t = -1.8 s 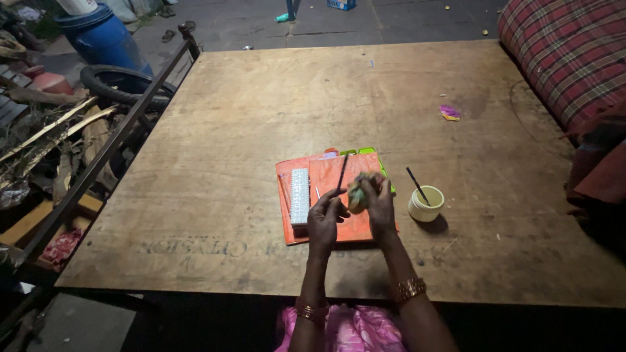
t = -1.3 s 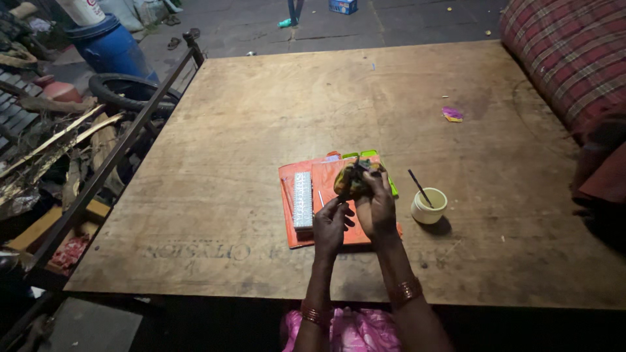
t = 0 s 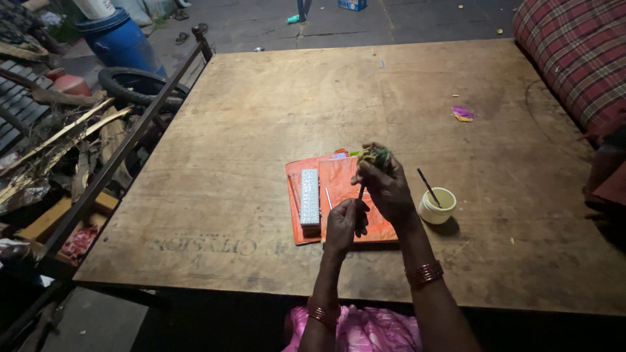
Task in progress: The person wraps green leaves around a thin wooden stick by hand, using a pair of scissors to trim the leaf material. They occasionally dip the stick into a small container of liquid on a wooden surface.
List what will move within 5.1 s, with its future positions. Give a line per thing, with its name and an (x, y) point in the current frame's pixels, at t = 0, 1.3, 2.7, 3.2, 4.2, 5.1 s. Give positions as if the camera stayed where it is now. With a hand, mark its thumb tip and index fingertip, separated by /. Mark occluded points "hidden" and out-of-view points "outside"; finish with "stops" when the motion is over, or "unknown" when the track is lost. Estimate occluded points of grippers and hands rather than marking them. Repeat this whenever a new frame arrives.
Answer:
thin dark pointed stick: (363, 188) (351, 165) (376, 179) (364, 168) (348, 167) (354, 173)
crumpled green multicolored rag: (373, 157) (344, 185) (366, 195) (358, 181) (339, 186) (354, 149)
left hand: (356, 200)/(367, 210) (340, 201)/(351, 202) (363, 215)/(364, 210) (349, 206)/(357, 205) (339, 203)/(346, 199) (347, 201)/(358, 202)
right hand: (366, 165)/(365, 147) (343, 185)/(340, 184) (363, 192)/(364, 188) (356, 178)/(354, 178) (335, 186)/(337, 183) (353, 143)/(350, 143)

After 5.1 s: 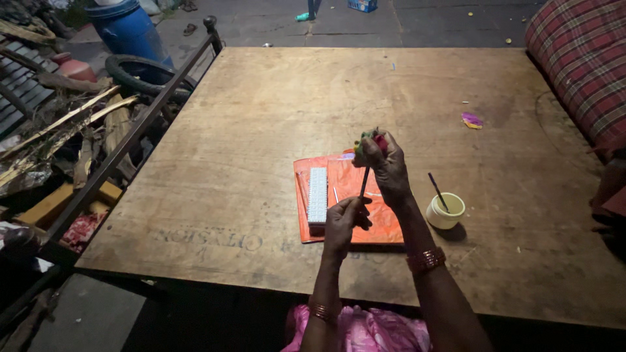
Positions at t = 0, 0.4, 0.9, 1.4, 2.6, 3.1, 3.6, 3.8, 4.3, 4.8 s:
thin dark pointed stick: (367, 172) (365, 178) (373, 164) (370, 170) (390, 178) (384, 177) (366, 175) (356, 166) (354, 169) (364, 170)
crumpled green multicolored rag: (370, 148) (371, 155) (364, 175) (373, 148) (380, 188) (373, 191) (356, 192) (349, 178) (347, 182) (353, 187)
left hand: (357, 200)/(368, 202) (356, 201)/(356, 199) (357, 204)/(359, 194) (363, 204)/(363, 196) (372, 201)/(378, 195) (369, 205)/(367, 204) (355, 204)/(357, 200) (350, 201)/(355, 200) (345, 194)/(354, 194) (352, 202)/(353, 200)
right hand: (369, 142)/(365, 142) (366, 153)/(367, 151) (360, 173)/(361, 171) (368, 143)/(369, 141) (373, 188)/(378, 183) (367, 191)/(371, 185) (350, 195)/(355, 187) (346, 182)/(347, 177) (340, 185)/(343, 180) (348, 189)/(351, 184)

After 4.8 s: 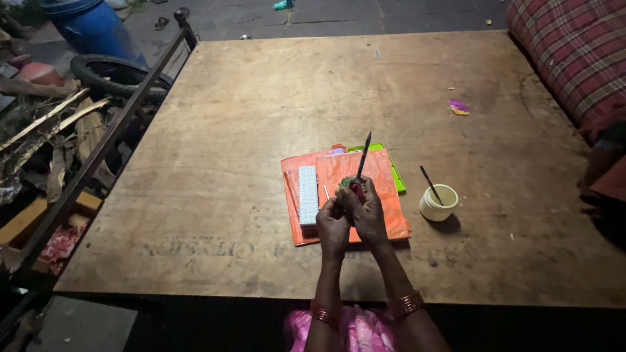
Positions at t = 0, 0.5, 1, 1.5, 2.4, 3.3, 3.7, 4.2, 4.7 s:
crumpled green multicolored rag: (350, 189) (360, 159) (363, 148) (356, 160) (349, 189) (356, 166) (362, 150) (349, 171) (348, 184)
left hand: (349, 204)/(350, 201) (348, 206)/(358, 207) (351, 204)/(363, 213) (349, 202)/(360, 210) (345, 206)/(357, 205) (347, 202)/(358, 206) (356, 206)/(353, 205) (355, 204)/(343, 206) (344, 202)/(355, 214)
right hand: (345, 191)/(347, 185) (361, 161)/(361, 157) (362, 148)/(361, 145) (354, 158)/(350, 155) (351, 186)/(347, 185) (363, 161)/(352, 160) (366, 147)/(359, 146) (348, 171)/(346, 165) (355, 178)/(343, 179)

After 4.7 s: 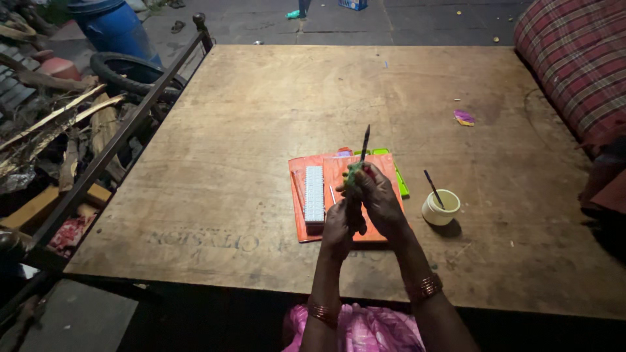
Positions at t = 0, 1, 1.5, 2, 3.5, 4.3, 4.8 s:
thin dark pointed stick: (361, 164) (358, 169) (367, 168) (363, 163) (365, 161) (347, 182) (348, 184)
crumpled green multicolored rag: (353, 177) (349, 185) (367, 152) (355, 177) (364, 146) (355, 204) (361, 218)
left hand: (348, 196)/(358, 207) (355, 204)/(353, 197) (357, 199)/(364, 194) (352, 197)/(359, 194) (354, 191)/(361, 189) (347, 183)/(351, 179) (345, 186)/(354, 184)
right hand: (360, 172)/(349, 173) (353, 184)/(348, 181) (375, 143)/(366, 144) (357, 175)/(353, 172) (366, 146)/(363, 142) (350, 208)/(347, 197) (357, 215)/(353, 214)

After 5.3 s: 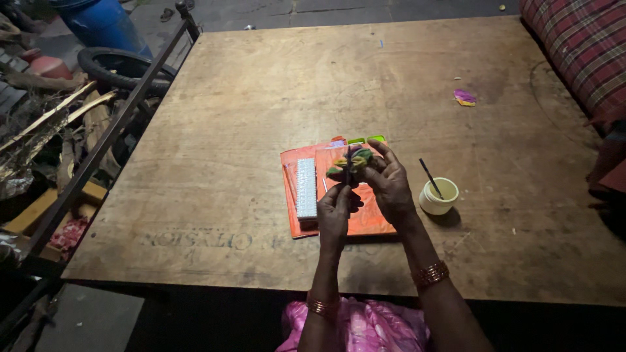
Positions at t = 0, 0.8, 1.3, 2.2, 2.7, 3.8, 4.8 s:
thin dark pointed stick: (348, 176) (355, 179) (365, 164) (346, 155) (342, 157) (359, 168) (342, 187)
crumpled green multicolored rag: (350, 163) (347, 161) (362, 151) (340, 180) (335, 183) (354, 181) (341, 175)
left hand: (347, 188)/(355, 186) (352, 194)/(360, 185) (360, 195)/(367, 191) (345, 193)/(351, 193) (340, 194)/(338, 184) (333, 188)/(325, 179) (342, 187)/(355, 201)
right hand: (364, 169)/(369, 145) (369, 160)/(363, 149) (373, 146)/(363, 149) (346, 170)/(338, 172) (342, 175)/(335, 174) (361, 177)/(352, 173) (348, 172)/(337, 179)

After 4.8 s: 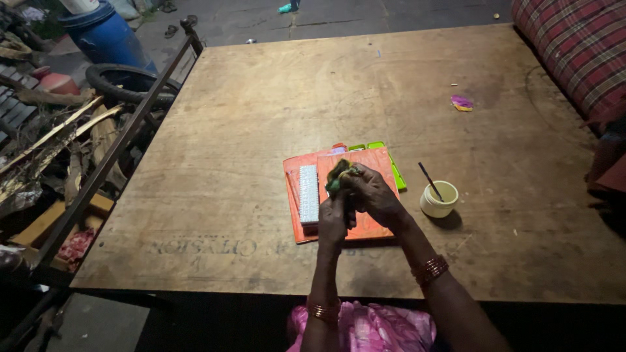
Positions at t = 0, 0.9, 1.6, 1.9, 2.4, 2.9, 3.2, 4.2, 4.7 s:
thin dark pointed stick: (341, 192) (355, 181) (336, 184) (328, 186) (323, 176) (340, 178) (344, 180) (344, 180) (350, 172)
crumpled green multicolored rag: (339, 179) (353, 172) (337, 205) (340, 203) (348, 201) (343, 172) (346, 168) (346, 169) (359, 150)
left hand: (341, 192)/(355, 205) (350, 201)/(358, 210) (322, 186)/(326, 178) (330, 191)/(334, 184) (331, 189)/(340, 186) (341, 194)/(351, 199) (346, 194)/(356, 200) (346, 194)/(356, 203) (340, 191)/(347, 190)
right hand: (346, 176)/(336, 183) (358, 168)/(352, 167) (338, 208)/(333, 202) (340, 207)/(333, 199) (344, 196)/(341, 197) (341, 171)/(334, 173) (345, 168)/(340, 167) (343, 171)/(340, 168) (354, 148)/(352, 147)

